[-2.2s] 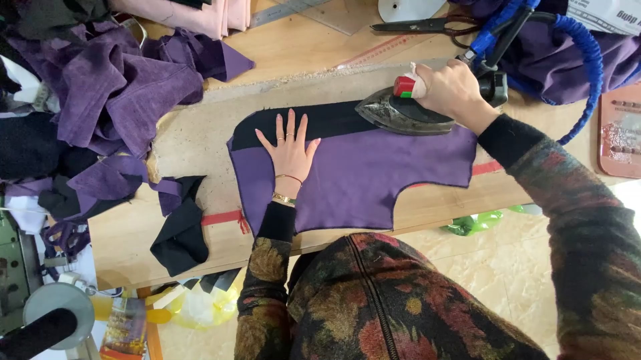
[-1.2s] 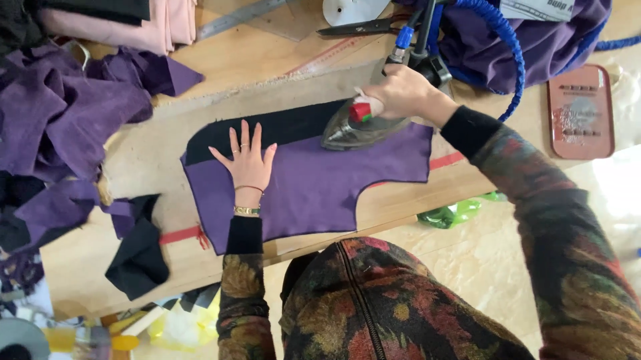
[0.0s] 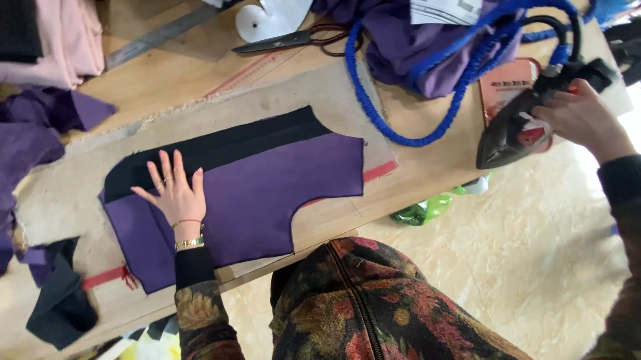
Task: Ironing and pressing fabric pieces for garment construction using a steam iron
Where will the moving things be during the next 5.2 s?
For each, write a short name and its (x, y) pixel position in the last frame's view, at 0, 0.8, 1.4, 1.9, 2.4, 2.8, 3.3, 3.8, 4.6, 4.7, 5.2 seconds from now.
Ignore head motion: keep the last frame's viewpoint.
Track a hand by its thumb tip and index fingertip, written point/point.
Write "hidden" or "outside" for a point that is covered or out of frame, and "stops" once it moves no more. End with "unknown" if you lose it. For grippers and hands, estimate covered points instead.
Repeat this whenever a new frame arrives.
steam iron with blue hose: (531, 122) (353, 145) (344, 145) (343, 147) (345, 150) (344, 164) (304, 160) (305, 160) (277, 167) (276, 169) (282, 170)
left hand: (199, 170)/(176, 152) (265, 189)/(245, 166) (264, 190)/(246, 168) (263, 190)/(245, 167) (263, 190)/(245, 167) (262, 191)/(243, 168) (231, 190)/(207, 170) (218, 192)/(194, 172) (190, 206)/(163, 187) stops
right hand: (550, 108)/(541, 117) (356, 134)/(353, 113) (345, 135)/(340, 116) (344, 135)/(341, 120) (349, 139)/(343, 120) (351, 157)/(348, 137) (304, 150)/(302, 131) (308, 149)/(304, 130) (280, 162)/(275, 137) (276, 162)/(272, 137) (284, 160)/(279, 138)

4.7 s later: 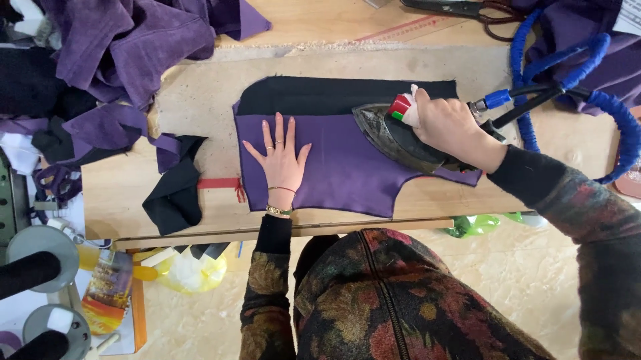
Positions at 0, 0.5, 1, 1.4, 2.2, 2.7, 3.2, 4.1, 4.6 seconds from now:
steam iron with blue hose: (412, 132) (414, 135) (428, 139) (437, 140) (341, 89) (341, 88) (340, 87) (317, 77) (297, 91)
left hand: (310, 144)/(292, 118) (309, 143)/(293, 118) (308, 142)/(293, 118) (309, 142)/(292, 119) (306, 144)/(289, 123) (298, 149)/(289, 127) (301, 169)/(299, 147) (305, 162)/(293, 144) (305, 162)/(293, 145)
right hand: (417, 126)/(421, 99) (422, 126)/(426, 103) (436, 132)/(436, 108) (445, 133)/(449, 111) (346, 61)/(334, 56) (350, 60)/(336, 58) (351, 60)/(338, 59) (315, 80)/(316, 59) (289, 81)/(288, 64)

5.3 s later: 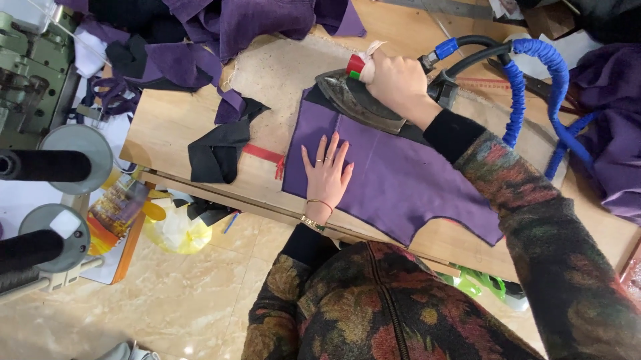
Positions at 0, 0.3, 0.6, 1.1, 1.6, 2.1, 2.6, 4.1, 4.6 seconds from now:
steam iron with blue hose: (373, 95) (357, 89) (345, 93) (355, 95) (494, 211) (612, 306) outside outside outside
purple fabric panel with black strip: (397, 168) (397, 168) (397, 168) (397, 168) (397, 168) (397, 168) (397, 168) (403, 167) (415, 151)
left hand: (352, 163)/(347, 143) (352, 162)/(348, 143) (352, 163)/(347, 145) (352, 163)/(348, 144) (352, 164)/(345, 141) (391, 158)/(383, 129) (422, 156)/(420, 127) (308, 109)/(286, 117) (325, 56)/(325, 57)
right hand: (370, 79)/(382, 64) (358, 73)/(362, 59) (350, 74)/(349, 59) (352, 68)/(359, 59) (485, 213)/(479, 206) (637, 313)/(608, 303) outside (513, 188)/(508, 191) (549, 164)/(547, 164)

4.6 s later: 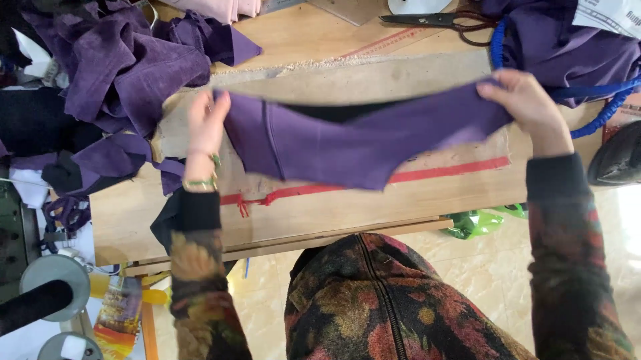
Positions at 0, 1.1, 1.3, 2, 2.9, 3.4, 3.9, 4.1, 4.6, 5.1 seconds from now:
purple fabric panel with black strip: (356, 135) (354, 104) (354, 101) (354, 114) (355, 111) (355, 117) stops
left hand: (228, 94)/(230, 94) (262, 156)/(238, 145) (259, 158)/(245, 153) (264, 172)/(252, 166) (252, 159)/(254, 154) (242, 161)/(220, 153) (297, 165)/(283, 142) (289, 164)/(270, 143) (206, 170)/(194, 163) (92, 105)/(92, 109)
right hand: (478, 90)/(477, 89) (475, 123)/(476, 113) (467, 120)/(466, 117) (446, 145)/(448, 142) (492, 144)/(493, 135) (457, 150)/(469, 135) (424, 146)/(443, 124) (427, 146)/(444, 124) (436, 144)/(453, 125) (437, 144)/(451, 125)

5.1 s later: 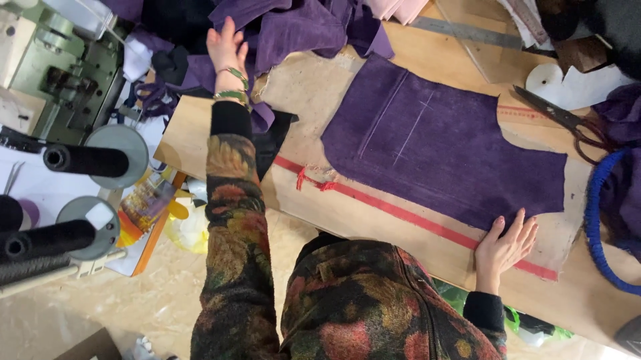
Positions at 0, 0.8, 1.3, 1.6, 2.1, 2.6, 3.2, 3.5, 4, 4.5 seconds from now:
purple fabric panel with black strip: (444, 147) (444, 147) (444, 147) (444, 147) (444, 147) (444, 147) (441, 145) (430, 114) (408, 111) (488, 67)
layered purple fabric panel: (290, 28) (281, 9) (304, 37) (363, 104) (357, 130) (330, 112) (298, 102) (318, 112) (277, 122) (324, 113)
left hand: (227, 18)/(222, 22) outside outside (472, 154)/(469, 143) (371, 199)/(375, 176) (331, 119)/(341, 120) (263, 127)/(287, 103) (284, 144)/(307, 119) (238, 152)/(255, 120) (311, 139)/(331, 115)
right hand: (503, 219)/(524, 210) (499, 221)/(521, 212) (503, 223)/(528, 215) (507, 211)/(499, 190) (454, 199)/(453, 187) (528, 205)/(546, 203) (552, 131)/(542, 143) (562, 72)/(568, 71) (468, 115)/(481, 104) unknown

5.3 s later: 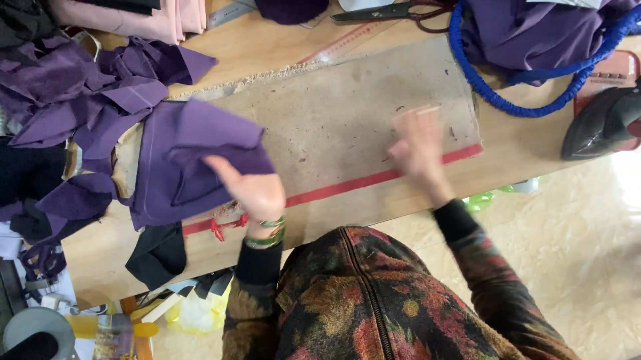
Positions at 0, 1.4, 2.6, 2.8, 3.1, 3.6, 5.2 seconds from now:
layered purple fabric panel: (198, 158) (263, 32) (305, 120) (307, 119) (315, 118) (313, 118) (322, 119)
left hand: (206, 153)/(225, 128) (111, 68)/(90, 67) (248, 184)/(218, 178) (287, 172)/(270, 156) (304, 176)/(288, 151) (340, 180)/(325, 149) (414, 164)/(399, 135)

